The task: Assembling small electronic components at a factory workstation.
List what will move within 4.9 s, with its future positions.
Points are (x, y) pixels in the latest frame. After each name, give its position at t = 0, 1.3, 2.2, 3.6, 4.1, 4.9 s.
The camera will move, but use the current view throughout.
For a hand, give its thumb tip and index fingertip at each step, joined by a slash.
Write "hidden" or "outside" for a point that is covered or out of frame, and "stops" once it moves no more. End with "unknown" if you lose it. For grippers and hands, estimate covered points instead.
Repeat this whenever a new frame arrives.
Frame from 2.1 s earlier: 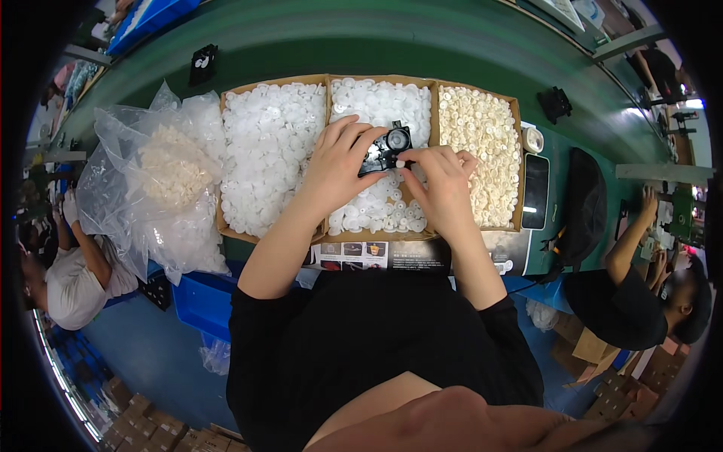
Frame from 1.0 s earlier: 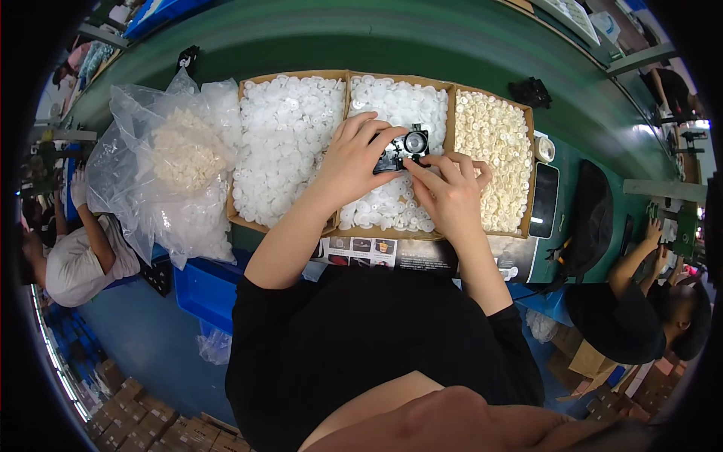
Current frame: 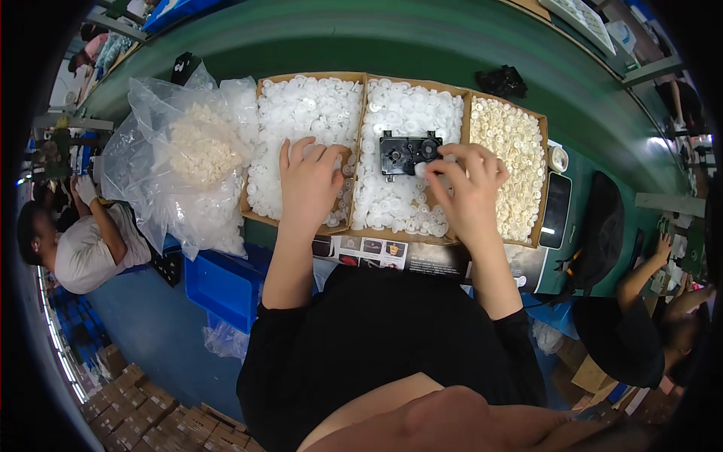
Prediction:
black plastic gearbox housing: (500, 81) (500, 81) (500, 81) (417, 150) (422, 151) (416, 151)
white plastic gear: (421, 169) (235, 57) (235, 57) (235, 57) (235, 57) hidden
white plastic gear: hidden (437, 164) hidden (238, 53) (238, 53) hidden
left hand: (335, 171)/(343, 149) (414, 170)/(419, 158) (365, 51)/(348, 34) (412, 172)/(423, 134) (344, 172)/(353, 155) (347, 162)/(349, 147)
right hand: (429, 177)/(432, 172) (467, 176)/(468, 170) (468, 193)/(472, 190) (431, 170)/(435, 164) (395, 208)/(396, 203) (426, 164)/(428, 157)

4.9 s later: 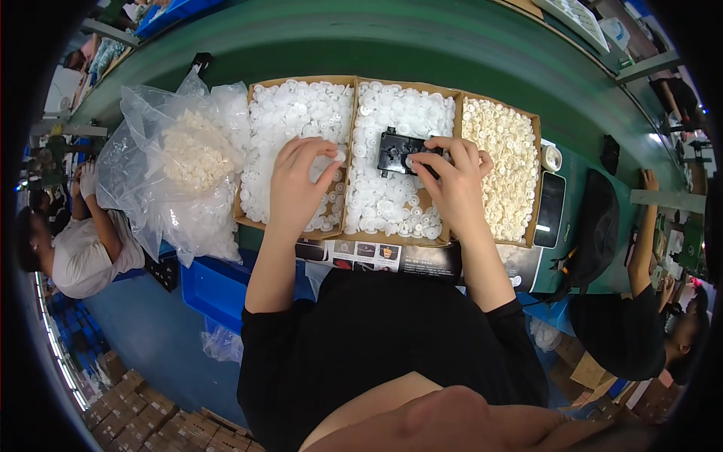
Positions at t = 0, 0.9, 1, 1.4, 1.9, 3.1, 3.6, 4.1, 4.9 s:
black plastic gearbox housing: (407, 154) (416, 159) (416, 159) (416, 159) (416, 77) (182, 65) stops
black plastic gearbox housing: (610, 154) (610, 154) (610, 154) (610, 154) (610, 154) (515, 82) (481, 53) (421, 152) (416, 152)
white plastic gear: (411, 162) (414, 169) (414, 169) (417, 137) (420, 85) (411, 37) stops
white plastic gear: (339, 157) (447, 165) (451, 163) (449, 161) (456, 75) (417, 29) stops
small cream gear: hidden hidden hidden hidden hidden hidden hidden (463, 161) (425, 163)
left hand: (338, 167)/(340, 152) (412, 165)/(420, 147) (412, 164)/(420, 147) (409, 166)/(415, 146) (421, 110)/(405, 63) (505, 104)/(488, 75) (452, 76)/(448, 40) (393, 174)/(404, 126) (400, 179)/(408, 132)
right hand: (417, 166)/(419, 159) (454, 172)/(456, 168) (461, 173)/(464, 169) (473, 178)/(476, 173) (480, 192)/(484, 186) (475, 186)/(479, 183) (478, 182)/(483, 179) (469, 168)/(472, 159) (431, 171)/(433, 162)

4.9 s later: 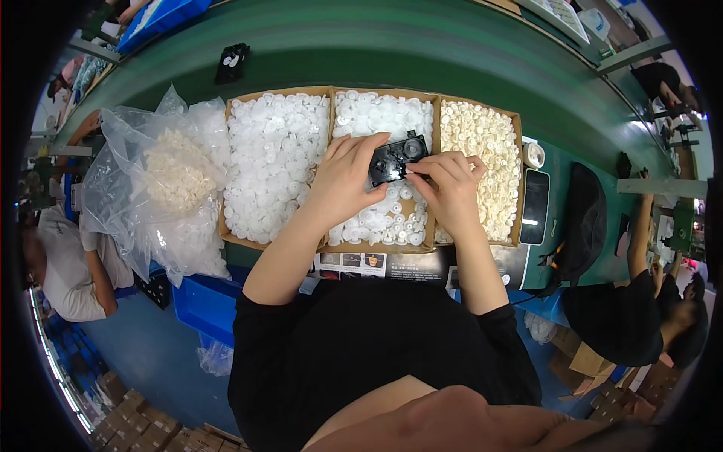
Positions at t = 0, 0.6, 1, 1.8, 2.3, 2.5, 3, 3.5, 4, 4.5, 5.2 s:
black plastic gearbox housing: (396, 159) (397, 157) (397, 158) (396, 158) (401, 155) (404, 161) (404, 161) (404, 161) (404, 161) (405, 166) (427, 107)
white plastic gear: hidden hidden hidden (401, 166) (402, 171) (402, 171) (402, 171) (402, 171) (402, 171) (399, 173) (423, 116)
white plastic gear: hidden hidden hidden (312, 170) (390, 157) (406, 153) (421, 165) (430, 170) (437, 173) (431, 171) (452, 112)
left hand: (382, 186)/(387, 139) (378, 177)/(379, 133) (315, 175)/(313, 157) (323, 170)/(328, 162) (390, 155)/(392, 144) (400, 155)/(400, 143) (397, 166)/(399, 160) (397, 167)/(400, 161) (398, 168)/(400, 161) (392, 187)/(401, 152) (405, 126)/(401, 83)
right hand: (412, 177)/(414, 168) (413, 189)/(413, 181) (413, 192)/(419, 190) (412, 168)/(413, 165) (418, 161)/(420, 155) (434, 169)/(435, 160) (527, 194)/(509, 178) (605, 315)/(603, 301) (607, 400)/(616, 404) (609, 410)/(621, 417) (612, 408)/(624, 419)

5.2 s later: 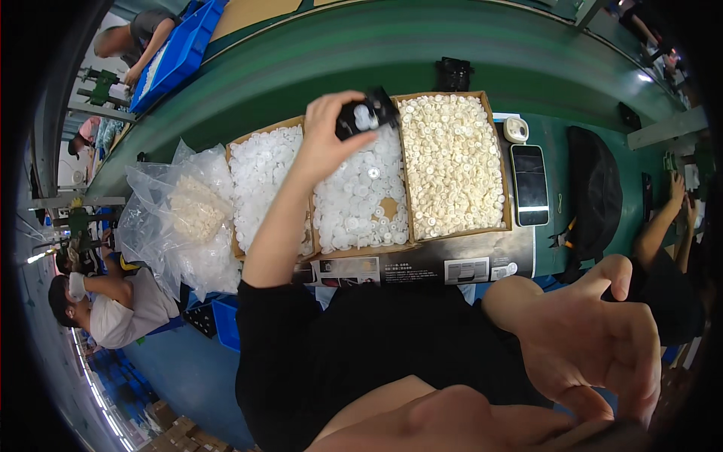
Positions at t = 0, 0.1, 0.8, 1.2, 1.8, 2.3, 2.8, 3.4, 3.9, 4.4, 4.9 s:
black plastic gearbox housing: (365, 114) (359, 92) (320, 76) stops
black plastic gearbox housing: (453, 75) (453, 75) (409, 71) (364, 56) (364, 158) (367, 174) (369, 176) (368, 175) (371, 176) (365, 175) (365, 175)
white plastic gear: (364, 123) (359, 100) (319, 75) (319, 75) (319, 75) (319, 75) (319, 75) (319, 75) (319, 75) hidden hidden
white plastic gear: (361, 113) (357, 90) (317, 71) (317, 71) (317, 71) (317, 71) (317, 71) (317, 71) (317, 71) hidden hidden
left hand: (374, 136)/(360, 98) (371, 111)/(353, 78) (419, 87)/(411, 70) (379, 74)/(374, 55) (364, 183)/(372, 143) (366, 198)/(376, 161) (364, 198)/(362, 155) (367, 196)/(363, 154) (368, 196)/(364, 155) (302, 188)/(291, 165) (300, 204)/(300, 189)
right hand: (618, 418)/(627, 437) (619, 418)/(627, 438) (617, 429)/(622, 443) (609, 434)/(615, 445) (577, 444)/(587, 448) (514, 253)/(517, 222) (443, 171)/(444, 165) (385, 192)/(379, 182) (387, 193)/(382, 185) (369, 222)/(368, 214) (379, 197)/(378, 187)

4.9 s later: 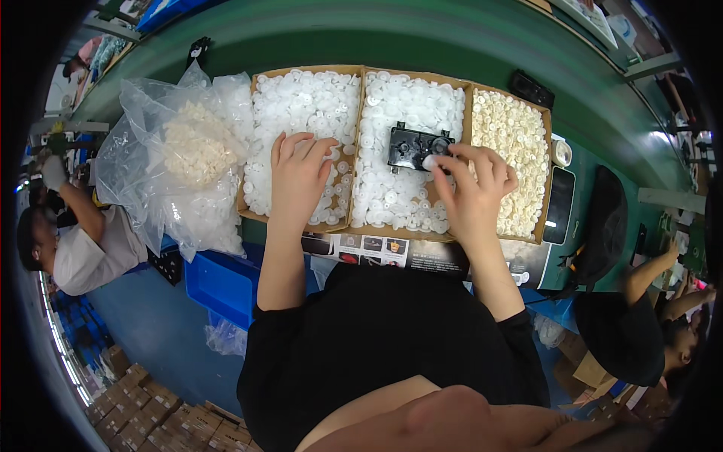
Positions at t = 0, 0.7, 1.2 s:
white plastic gear: hidden (417, 129) (426, 148)
left hand: (328, 161)/(334, 145) (416, 144)/(430, 126) (424, 154)/(432, 138)
right hand: (427, 178)/(431, 168) (432, 168)/(433, 156) (441, 344)/(414, 340)

